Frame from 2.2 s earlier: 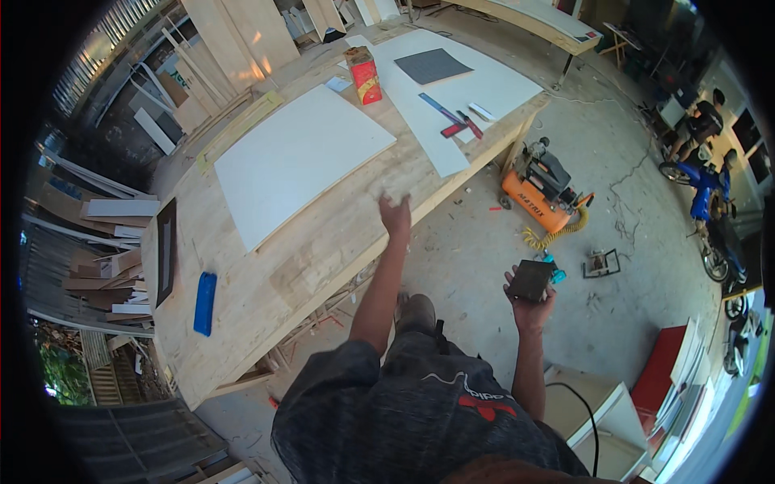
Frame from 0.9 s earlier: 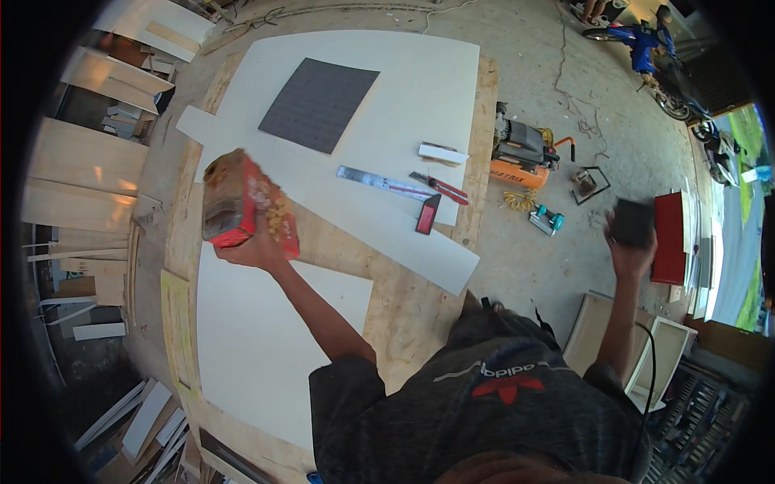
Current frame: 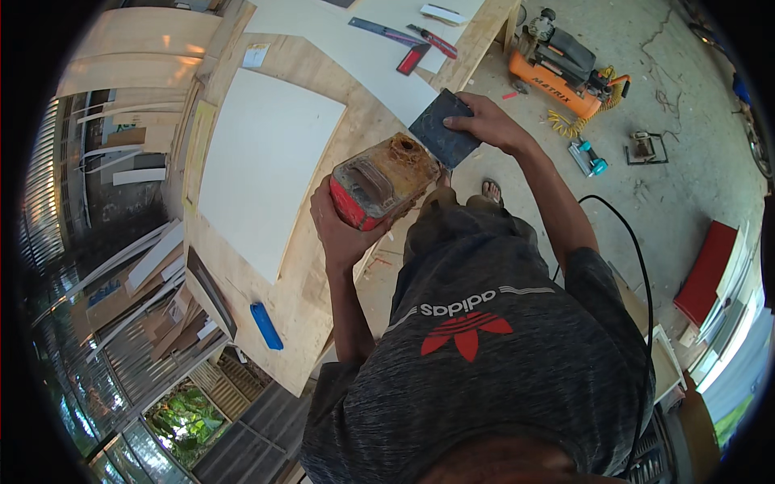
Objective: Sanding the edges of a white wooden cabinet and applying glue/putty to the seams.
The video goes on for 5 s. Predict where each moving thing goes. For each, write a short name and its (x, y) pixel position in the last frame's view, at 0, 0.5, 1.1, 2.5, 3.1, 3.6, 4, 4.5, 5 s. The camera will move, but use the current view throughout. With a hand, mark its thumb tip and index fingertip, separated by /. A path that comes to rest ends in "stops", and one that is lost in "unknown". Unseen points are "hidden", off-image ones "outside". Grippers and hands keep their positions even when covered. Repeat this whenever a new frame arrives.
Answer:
red metal glue can: (383, 181) (369, 194) (359, 183) (331, 175) (319, 152) (332, 178) (338, 177) stops
dark square glue scraper: (446, 128) (440, 146) (431, 150) (368, 108) (562, 55) (476, 453) outside (523, 440) (579, 430)
left hand: (389, 219)/(335, 176) (378, 219)/(332, 172) (365, 210)/(330, 157) (367, 196)/(321, 163) (361, 166)/(306, 160) (333, 153)/(293, 154) (441, 191)/(426, 176) (541, 348)/(538, 343) (531, 359)/(527, 351)
right hand: (446, 123)/(442, 112) (442, 142)/(438, 126) (435, 146)/(434, 132) (379, 108)/(382, 96) (595, 80)/(580, 30) unknown

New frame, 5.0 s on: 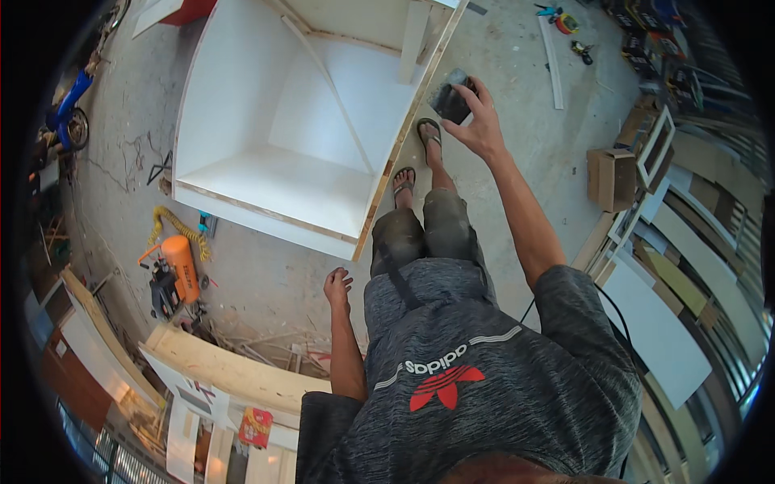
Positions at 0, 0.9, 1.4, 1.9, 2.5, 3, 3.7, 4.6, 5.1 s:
dark square glue scraper: (453, 98) (443, 93) (444, 80) (451, 92) (439, 99) (429, 112) (464, 63) stops
left hand: (341, 269)/(342, 266) (390, 258)/(387, 259) (396, 264)/(395, 265) (394, 267)/(393, 266) (393, 266)/(392, 265) (393, 266)/(392, 264) (389, 262)/(389, 261) stops
right hand: (447, 123)/(456, 87) (447, 117)/(443, 87) (441, 105)/(438, 77) (454, 115)/(447, 89) (440, 123)/(437, 97) (429, 135)/(424, 108) (464, 88)/(459, 60) (457, 84)/(448, 58) (464, 84)/(456, 59)

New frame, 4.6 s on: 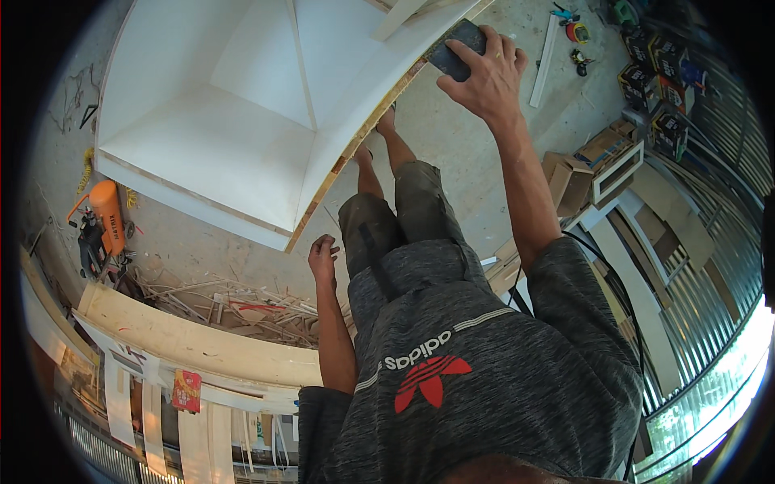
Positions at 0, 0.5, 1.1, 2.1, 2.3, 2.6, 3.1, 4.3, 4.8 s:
dark square glue scraper: (458, 50) (462, 53) (474, 31) (492, 17) (490, 15) (507, 19) (503, 10) (511, 0) outside
right hand: (450, 78)/(452, 45) (458, 80)/(459, 48) (469, 58)/(469, 24) (487, 42)/(486, 10) (486, 41)/(485, 9) (500, 43)/(502, 12) (497, 34)/(499, 4) (506, 23)/outside (511, 12)/outside

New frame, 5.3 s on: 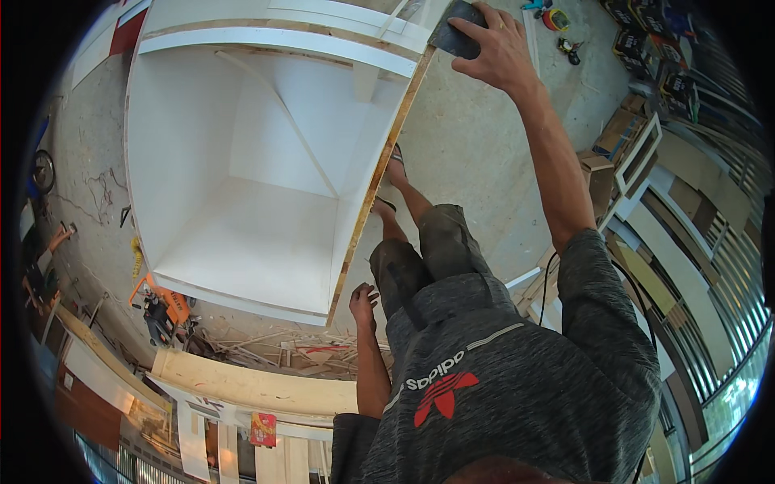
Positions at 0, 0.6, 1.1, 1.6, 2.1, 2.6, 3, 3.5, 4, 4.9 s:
dark square glue scraper: (458, 29) (482, 31) (462, 26) (475, 36) (495, 28) outside outside (321, 5) (320, 10) outside
thin laminate strip, white with dark back: (291, 116) (291, 116) (291, 116) (291, 116) (291, 116) (291, 116) (291, 116) (222, 73) (193, 138) (197, 198)
left hand: (364, 285)/(365, 282) (359, 279)/(361, 275) (405, 273)/(405, 270) (408, 270)/(409, 266) (413, 290)/(418, 289) (281, 141)/(277, 141) (272, 60)/(259, 61) (241, 58)/(232, 58) (168, 158)/(160, 153) (171, 259)/(168, 253)
right hand: (461, 62)/(456, 23) (479, 54)/(477, 16) (466, 55)/(454, 19) (477, 62)/(467, 26) (498, 57)/(493, 20) (325, 19)/outside (314, 25)/outside (307, 50)/outside (324, 45)/outside (325, 22)/outside

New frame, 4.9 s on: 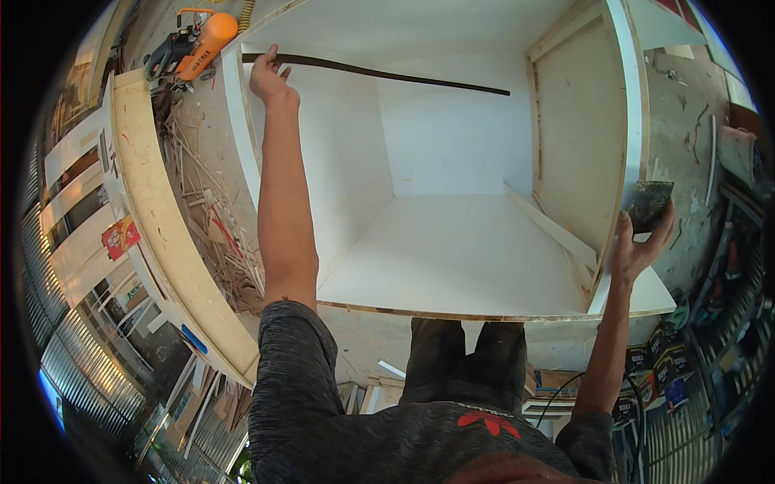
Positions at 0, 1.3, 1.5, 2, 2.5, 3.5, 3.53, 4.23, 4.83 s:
dark square glue scraper: (648, 206) (647, 198) (654, 209) (638, 305) (635, 296) (631, 306) (631, 306) (640, 301) (633, 302)
thin laminate strip, white with dark back: (378, 74) (440, 101) stops
left hand: (266, 55)/(272, 45) (442, 150)/(441, 142) (492, 221)/(493, 200) (528, 347)/(538, 342) (432, 310)/(427, 305) (425, 299)/(423, 295) (424, 299)/(422, 295) (426, 296)/(424, 293) (429, 293)/(427, 289)
right hand: (624, 211)/(670, 201) (613, 206)/(665, 203) (620, 221)/(670, 217) (616, 310)/(647, 302) (612, 307)/(639, 293) (611, 316)/(635, 302) (610, 315)/(635, 301) (621, 309)/(647, 295) (615, 311)/(641, 297)

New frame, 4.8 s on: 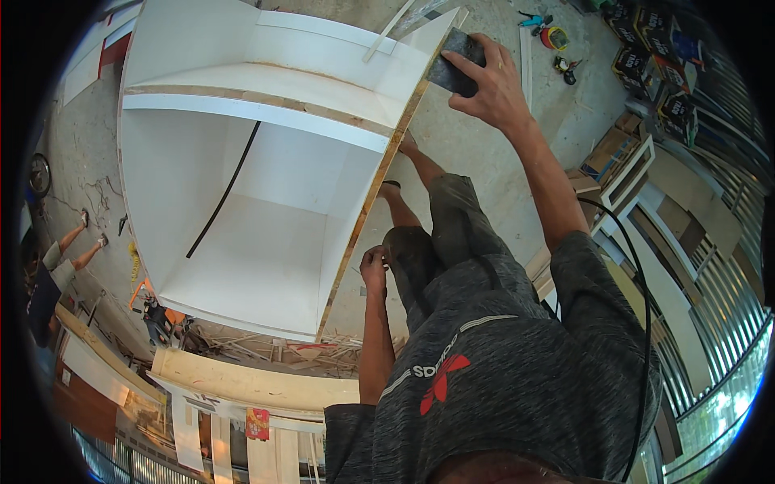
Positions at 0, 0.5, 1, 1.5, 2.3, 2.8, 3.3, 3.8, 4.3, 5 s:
dark square glue scraper: (457, 63) (467, 36) (474, 25) (467, 38) (412, 147) (398, 171) (387, 216) (379, 237) (357, 246) (479, 37)
left hand: (379, 248)/(381, 246) (381, 240)/(384, 238) (385, 238)/(387, 235) (390, 234)/(392, 232) (382, 281)/(384, 276) (387, 291)/(390, 286) (393, 293)/(395, 286) (397, 291)/(399, 285) (395, 284)/(396, 276) (383, 266)/(385, 262)
right hand: (459, 90)/(450, 53) (469, 62)/(456, 24) (471, 52)/(467, 12) (464, 64)/(463, 26) (411, 171)/(407, 137) (399, 194)/(392, 163) (388, 233)/(380, 204) (384, 255)/(371, 228) (366, 264)/(349, 238) (469, 61)/(469, 23)

